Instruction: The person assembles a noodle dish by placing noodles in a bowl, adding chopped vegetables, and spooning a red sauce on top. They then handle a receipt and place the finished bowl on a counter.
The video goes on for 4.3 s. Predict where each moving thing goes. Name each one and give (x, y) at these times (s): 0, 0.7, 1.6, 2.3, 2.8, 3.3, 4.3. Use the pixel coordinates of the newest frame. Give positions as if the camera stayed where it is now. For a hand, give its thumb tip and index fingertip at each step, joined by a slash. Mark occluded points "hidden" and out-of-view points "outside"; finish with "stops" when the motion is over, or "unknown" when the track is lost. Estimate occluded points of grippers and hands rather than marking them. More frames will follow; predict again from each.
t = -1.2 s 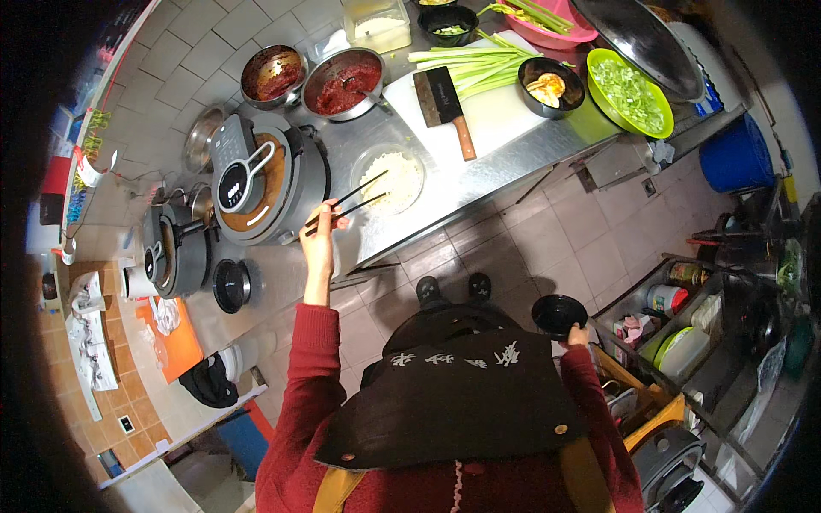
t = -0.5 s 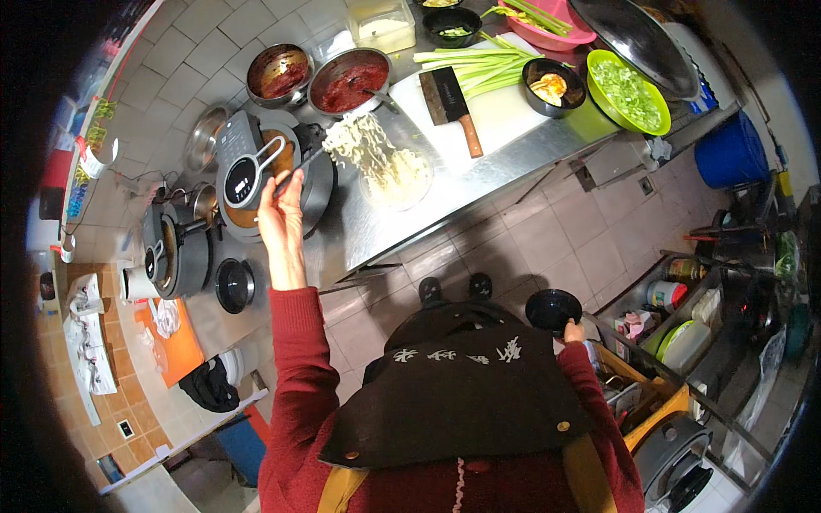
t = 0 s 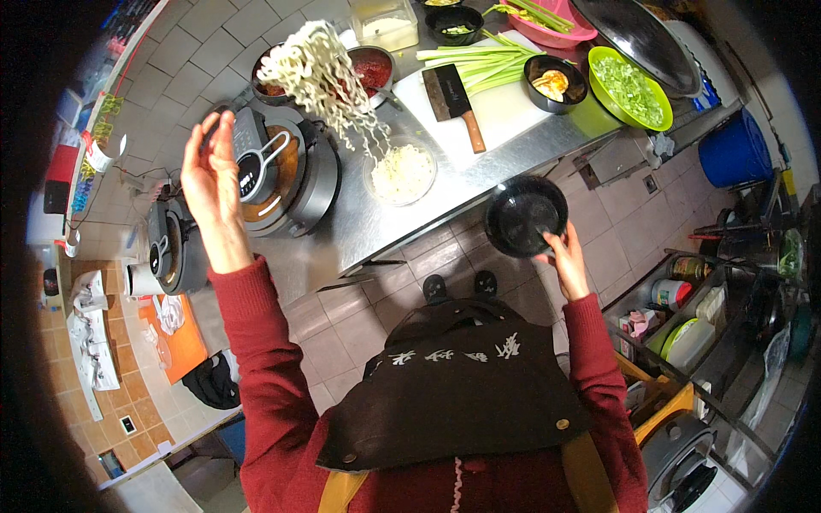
pair of dark chopsticks: (241, 101) (178, 72) (344, 195) (333, 176) (346, 195) (340, 185) (204, 55)
black plastic bowl: (525, 215) (409, 149) (484, 183) (485, 198) (489, 203) (489, 206) (470, 198)
large clump of wavy noodles: (318, 74) (327, 46) (480, 191) (483, 207) (486, 211) (486, 214) (468, 205)
small clump of wavy noodles: hidden hidden (401, 171) (380, 152) (404, 169) (391, 163) (321, 50)
left hand: (191, 136)/(211, 118) (147, 89)/(171, 69) (324, 192)/(333, 191) (296, 194)/(312, 186) (325, 196)/(331, 193) (303, 202)/(316, 197) (149, 129)/(165, 106)
right hand: (548, 235)/(558, 217) (432, 164)/(442, 144) (510, 209)/(513, 189) (513, 225)/(513, 206) (517, 227)/(516, 209) (517, 230)/(517, 213) (496, 220)/(501, 203)

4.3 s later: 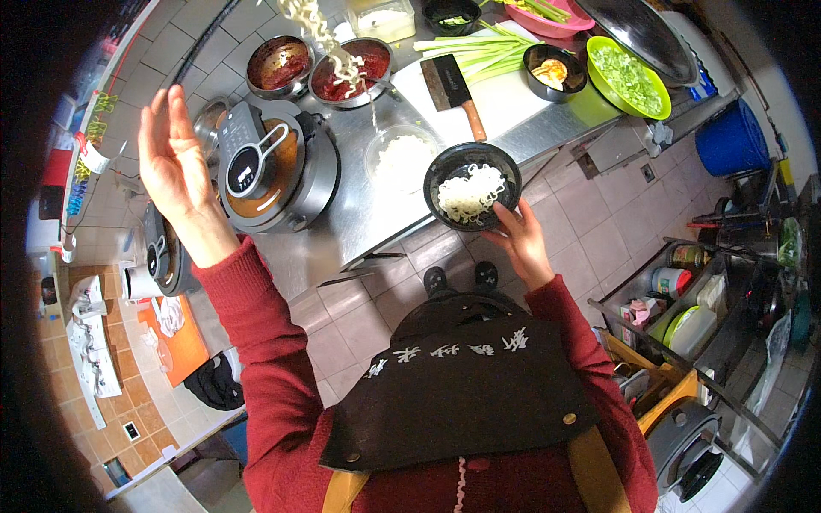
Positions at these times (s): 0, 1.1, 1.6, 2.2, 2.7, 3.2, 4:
pair of dark chopsticks: (200, 45) (366, 188) (379, 186) (504, 219) (494, 442) (479, 488) (502, 491)
black plastic bowl: (472, 186) (449, 177) (480, 179) (535, 402) (487, 478) (499, 496) (511, 501)
large clump of wavy noodles: (470, 194) (458, 171) (484, 183) (535, 403) (485, 479) (496, 497) (507, 502)
small clump of wavy noodles: (321, 36) (451, 167) hidden hidden hidden hidden hidden
left hand: (143, 122)/(159, 98) (331, 186)/(348, 184) (336, 172)/(350, 173) (510, 166)/(516, 176) (514, 459)/(502, 449) (512, 493)/(501, 489) (529, 499)/(520, 492)
right hand: (499, 207)/(503, 190) (476, 215)/(500, 172) (507, 217)/(512, 189) (510, 427)/(534, 413) (459, 500)/(481, 488) outside (454, 505)/outside

